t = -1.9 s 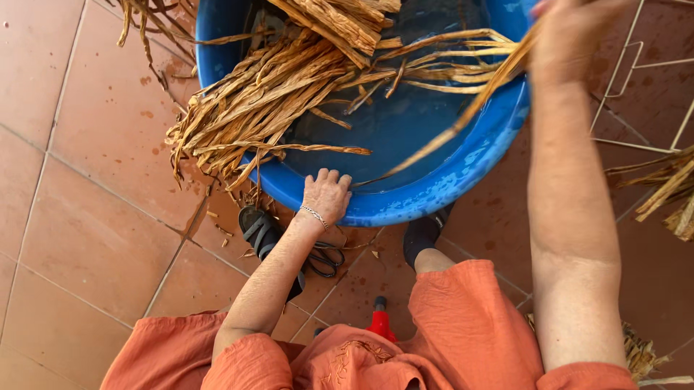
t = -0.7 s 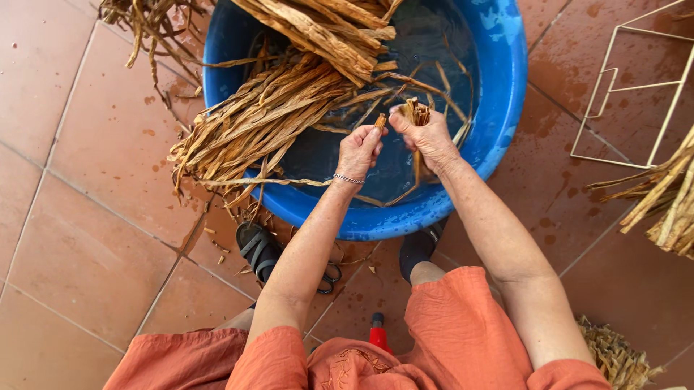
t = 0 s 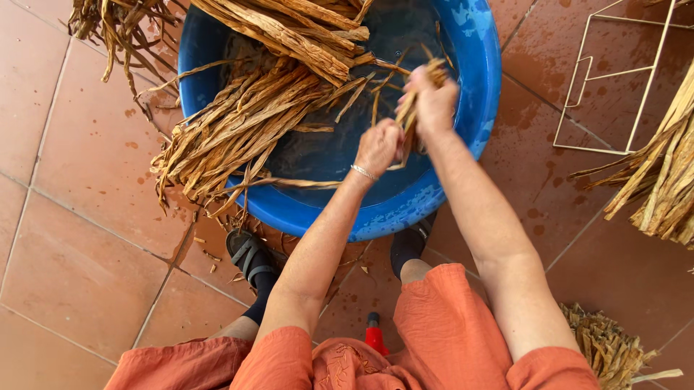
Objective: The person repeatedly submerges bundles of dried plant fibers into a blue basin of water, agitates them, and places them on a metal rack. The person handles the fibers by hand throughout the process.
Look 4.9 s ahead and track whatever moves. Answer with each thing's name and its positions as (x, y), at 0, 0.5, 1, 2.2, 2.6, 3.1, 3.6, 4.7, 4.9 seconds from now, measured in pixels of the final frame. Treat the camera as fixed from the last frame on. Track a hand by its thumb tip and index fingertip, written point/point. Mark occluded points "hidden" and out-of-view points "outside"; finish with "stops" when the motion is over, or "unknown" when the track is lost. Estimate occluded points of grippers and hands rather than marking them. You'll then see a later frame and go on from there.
bundle of wet brown plant fibers: (412, 108) (446, 89) (475, 80) (394, 144) (398, 150) (436, 107) (476, 84) (392, 145) (396, 144)
left hand: (395, 130)/(401, 143) (374, 169)/(375, 173) (332, 190)/(331, 188) (375, 135)/(380, 136) (390, 113)/(393, 110) (393, 166)/(391, 170) (344, 193)/(342, 190) (337, 122)/(338, 123) (375, 132)/(381, 136)
right hand: (420, 65)/(417, 73) (503, 4)/(491, 20) outside (377, 116)/(373, 114) (392, 97)/(389, 98) (478, 27)/(464, 42) outside/(545, 14) (375, 109)/(371, 108) (379, 112)/(375, 110)

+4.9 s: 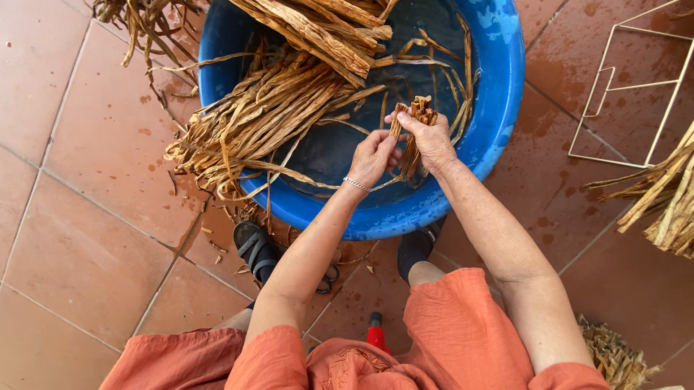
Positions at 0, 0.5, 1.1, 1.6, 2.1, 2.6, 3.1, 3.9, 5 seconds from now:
bundle of wet brown plant fibers: (412, 146) (413, 150) (452, 112) (485, 97) (493, 84) (454, 141) (421, 145) (438, 117) (447, 87)
left hand: (392, 133)/(398, 137) (405, 113)/(405, 117) (407, 155)/(411, 167) (378, 189)/(378, 195) (346, 199)/(345, 199) (332, 125)/(331, 120) (369, 115)/(367, 115) (414, 141)/(415, 147) (335, 176)/(337, 170)
right hand: (399, 113)/(393, 111) (401, 102)/(399, 108) (450, 55)/(449, 63) (517, 10)/(514, 21) unknown

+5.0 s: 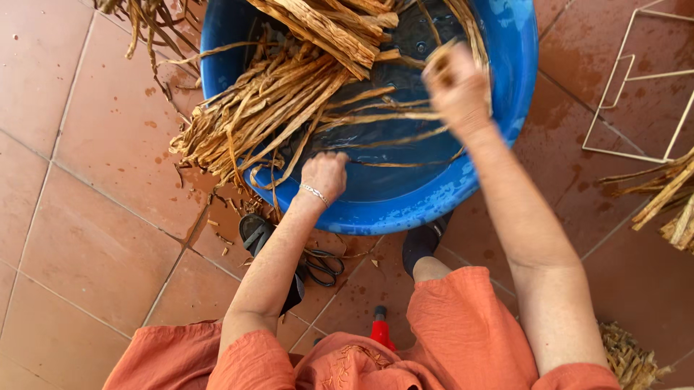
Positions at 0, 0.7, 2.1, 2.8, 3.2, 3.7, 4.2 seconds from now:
bundle of wet brown plant fibers: (455, 76) (423, 139) (437, 124) (487, 92) (518, 68) (450, 120) (416, 143)
left hand: (340, 168)/(342, 162) (392, 123)/(390, 118) (419, 120)/(417, 120) (385, 177)/(381, 179) (363, 192)/(362, 191) (337, 124)/(328, 118) (376, 138)/(377, 136)
right hand: (436, 71)/(438, 68) (408, 112)/(403, 103) (423, 101)/(418, 101) (558, 18)/(544, 31) outside/(638, 4) (386, 138)/(374, 134) (394, 112)/(390, 107)

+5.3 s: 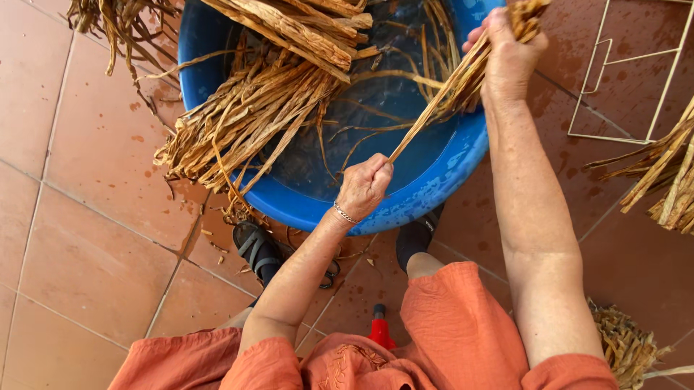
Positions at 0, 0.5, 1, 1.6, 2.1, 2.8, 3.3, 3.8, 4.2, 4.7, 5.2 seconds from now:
bundle of wet brown plant fibers: (464, 82) (491, 69) (443, 129) (396, 153) (398, 145) (418, 118) (466, 80) (446, 106) (434, 122) (445, 120) (396, 155)
left hand: (385, 168)/(384, 174) (340, 190)/(341, 182) (329, 129)/(322, 129) (357, 173)/(361, 151) (372, 164)/(371, 145) (398, 127)/(395, 131) (398, 163)/(394, 168) (342, 186)/(342, 181) (308, 115)/(307, 109) (299, 127)/(299, 122) (329, 160)/(331, 158)
right hand: (510, 4)/(501, 15) outside (376, 156)/(368, 150) (377, 117)/(371, 111) (390, 111)/(383, 105) (408, 87)/(405, 91) (512, 7)/(502, 16) unknown

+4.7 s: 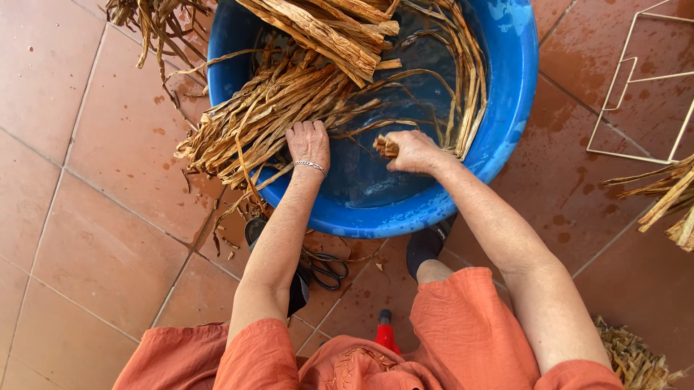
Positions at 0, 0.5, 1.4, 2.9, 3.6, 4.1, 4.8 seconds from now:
bundle of wet brown plant fibers: (464, 130) (414, 162) (432, 145) hidden (469, 111) (455, 117) (468, 105)
left hand: (317, 130)/(317, 124) (346, 164)/(349, 161) (383, 161)/(389, 155) (342, 175)/(341, 171) (355, 187)/(356, 175) (364, 125)/(365, 108) (366, 173)/(354, 145)
right hand: (388, 164)/(387, 143) (391, 125)/(389, 122) (421, 103)/(417, 99) unknown

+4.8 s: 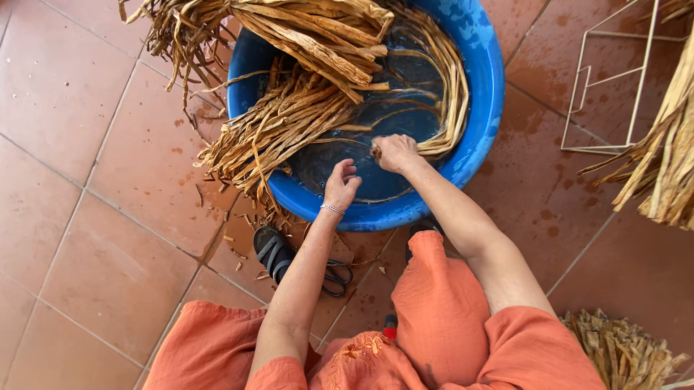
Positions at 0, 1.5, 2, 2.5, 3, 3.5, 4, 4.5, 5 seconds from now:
bundle of wet brown plant fibers: (451, 114) (355, 110) (374, 93) (411, 121) (404, 132) (319, 151) (317, 171) (304, 178) (318, 126)
left hand: (366, 175)/(354, 152) (384, 119)/(365, 106) (351, 147)/(343, 141) (364, 199)/(347, 151) (422, 178)/(379, 111) (355, 155)/(347, 145) (338, 163)/(328, 163) (352, 167)/(340, 163) (365, 162)/(352, 155)

